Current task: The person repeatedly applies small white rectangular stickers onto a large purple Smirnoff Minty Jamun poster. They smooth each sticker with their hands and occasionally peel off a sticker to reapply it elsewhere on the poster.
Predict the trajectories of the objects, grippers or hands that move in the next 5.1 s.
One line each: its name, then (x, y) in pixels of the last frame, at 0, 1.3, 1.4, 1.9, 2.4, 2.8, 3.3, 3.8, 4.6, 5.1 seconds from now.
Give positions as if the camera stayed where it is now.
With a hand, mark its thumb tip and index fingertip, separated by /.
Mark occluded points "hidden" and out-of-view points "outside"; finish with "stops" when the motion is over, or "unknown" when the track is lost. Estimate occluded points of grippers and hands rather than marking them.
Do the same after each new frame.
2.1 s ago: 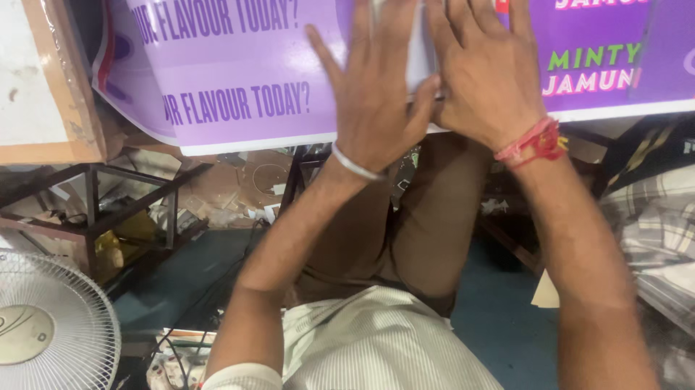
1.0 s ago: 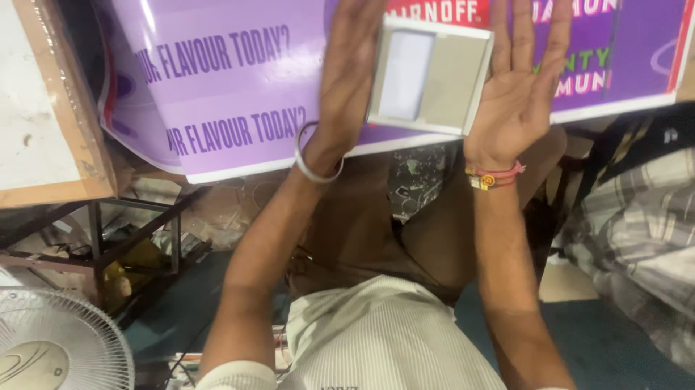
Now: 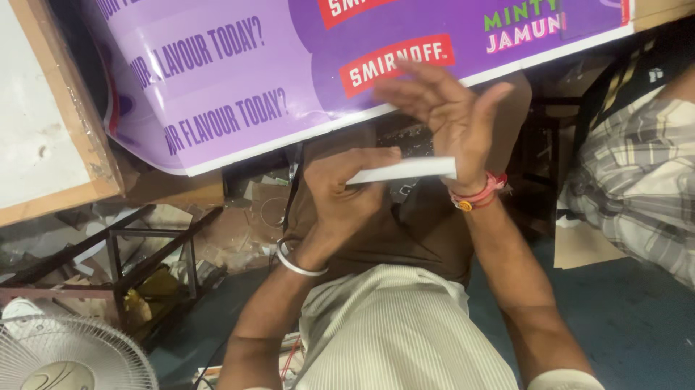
white and grey cardboard box lid: (404, 170) (371, 122) (383, 107) (418, 112) (437, 98) (380, 47) (374, 41) (367, 53) (371, 47) (376, 48)
left hand: (383, 157)/(395, 144) (372, 102)/(359, 49) (372, 100)/(357, 48) (397, 122)/(354, 75) (429, 145)/(380, 76) (347, 113)/(291, 69) (373, 86)/(323, 37) (350, 104)/(322, 68) (361, 82)/(350, 49) (336, 75)/(299, 42)
right hand: (513, 91)/(399, 63) (379, 131)/(404, 90) (389, 122)/(414, 98) (403, 116)/(452, 105) (423, 105)/(471, 90) (423, 101)/(448, 57) (378, 84)/(414, 7) (378, 98)/(402, 58) (403, 64)/(400, 48) (405, 64)/(407, 52)

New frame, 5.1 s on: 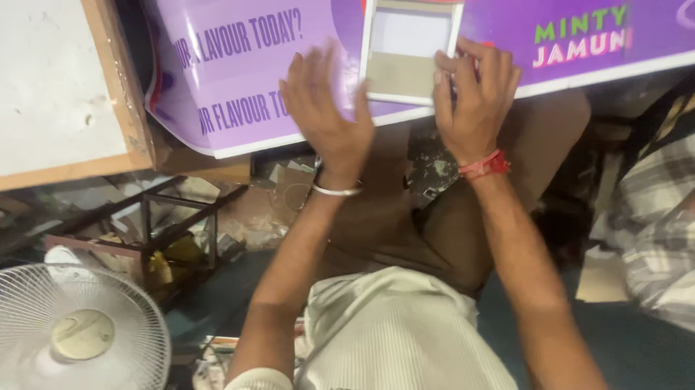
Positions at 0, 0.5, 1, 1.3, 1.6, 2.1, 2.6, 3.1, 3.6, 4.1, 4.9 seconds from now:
white and grey cardboard box lid: (410, 51) (401, 58) (394, 56) (398, 60) (407, 40) hidden hidden hidden hidden hidden hidden
white and grey cardboard box lid: hidden hidden (582, 14) (582, 14) hidden hidden hidden (487, 27) (505, 44) (493, 51) (496, 149)
left hand: (367, 76)/(332, 41) (404, 48)/outside (410, 60)/outside (408, 89)/outside (387, 101)/(391, 8) (437, 110)/(434, 2) (426, 67)/outside (430, 31)/outside (462, 96)/(450, 50) (400, 89)/(414, 77) (375, 88)/(467, 44)
right hand: (439, 68)/(443, 56) (421, 48)/(418, 7) (424, 44)/(417, 14) (424, 40)/(415, 15) (514, 3)/outside (501, 14)/(502, 3) unknown

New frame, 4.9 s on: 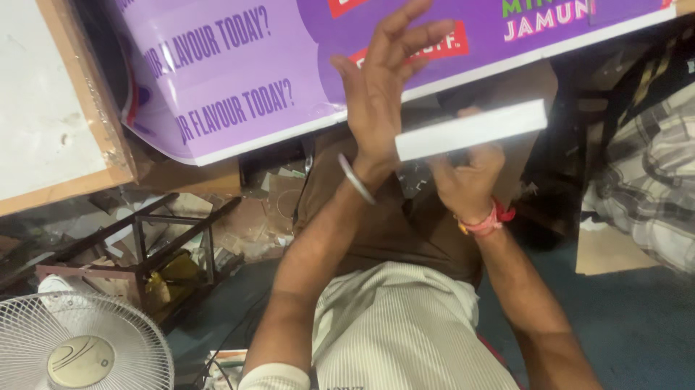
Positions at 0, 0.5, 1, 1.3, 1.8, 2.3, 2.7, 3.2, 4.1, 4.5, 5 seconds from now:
white and grey cardboard box lid: (471, 131) (488, 115) (411, 37) (393, 23) (388, 32) (399, 34) (396, 43) (395, 50) (367, 59) (366, 69) (356, 59)
left hand: (345, 79)/(431, 33) (369, 55)/(454, 21) (335, 45)/(331, 17) (341, 56)/(330, 30) (368, 57)/(327, 8) (395, 100)/outside (410, 91)/outside (421, 90)/outside (371, 107)/(319, 66) (365, 51)/outside (366, 76)/(337, 15)
right hand: (432, 141)/(437, 131) (433, 135)/(440, 125) (396, 67)/(406, 40) (394, 56)/(393, 31) (395, 67)/(389, 38) unknown

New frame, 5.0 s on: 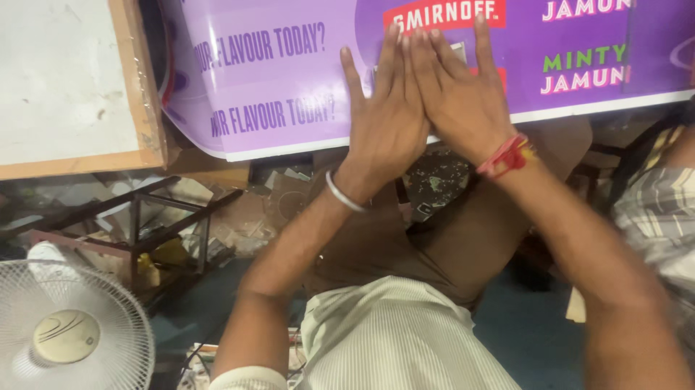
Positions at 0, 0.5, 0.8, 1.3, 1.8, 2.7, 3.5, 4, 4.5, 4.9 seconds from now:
white and grey cardboard box lid: (418, 87) (421, 100) (423, 100) (429, 103) (422, 107) (413, 144) (417, 150) (416, 148) (423, 149) (415, 153)
left hand: (418, 102)/(406, 40) (417, 122)/(401, 59) (429, 116)/(428, 41) (396, 109)/(374, 20) (420, 76)/(419, 42) (402, 109)/(407, 99) (380, 129)/(389, 104) (378, 128)/(372, 114) (392, 132)/(411, 105) (372, 135)/(406, 114)
right hand: (429, 90)/(422, 39) (423, 101)/(424, 66) (439, 99)/(445, 55) (428, 159)/(455, 39) (436, 125)/(466, 46) (430, 133)/(437, 97) (436, 143)/(462, 111) (430, 133)/(460, 112) (443, 128)/(429, 108) (444, 119)/(444, 116)

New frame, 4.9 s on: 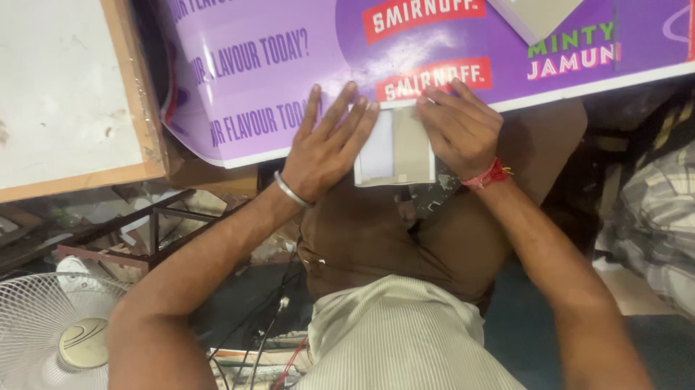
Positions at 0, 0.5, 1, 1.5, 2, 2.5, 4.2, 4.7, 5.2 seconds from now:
white and grey cardboard box lid: (394, 144) (391, 137) (380, 99) (385, 93) (379, 101) (377, 104) hidden hidden hidden
white and grey cardboard box lid: (534, 11) (534, 11) (534, 11) (534, 11) (534, 11) (534, 11) hidden (425, 76) (430, 71)
left hand: (352, 130)/(381, 105) (312, 128)/(325, 94) (368, 128)/(317, 87) (354, 71)/(353, 44) (358, 75)/(354, 53) (408, 108)/(375, 52) (433, 115)/(420, 29) (396, 67)/(375, 45) (411, 54)/(415, 26)
right hand: (420, 106)/(417, 103) (425, 101)/(430, 100) (402, 151)/(401, 142) (398, 87)/(404, 24) (398, 70)/(390, 49) (386, 115)/(393, 61) unknown

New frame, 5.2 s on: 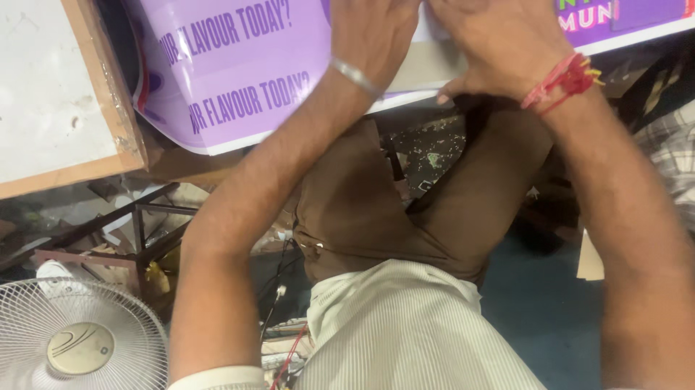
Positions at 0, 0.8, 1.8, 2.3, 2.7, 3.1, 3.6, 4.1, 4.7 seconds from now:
white and grey cardboard box lid: (421, 41) (427, 43) (386, 58) (382, 64) (384, 72) (418, 70) (426, 69) (426, 65) (419, 54)
left hand: (400, 24)/outside (439, 52)/outside (370, 50)/outside (402, 84)/(341, 24) (398, 104)/(342, 41) (401, 90)/(344, 15) (395, 80)/outside (428, 85)/(394, 13) (388, 78)/(327, 20)
right hand: (448, 99)/(442, 5) (435, 100)/(440, 20) (421, 106)/(383, 3) (408, 98)/(404, 16) (393, 114)/(411, 32) (447, 154)/(453, 61) (441, 126)/(434, 12) (432, 122)/(442, 17) (414, 107)/(450, 19)

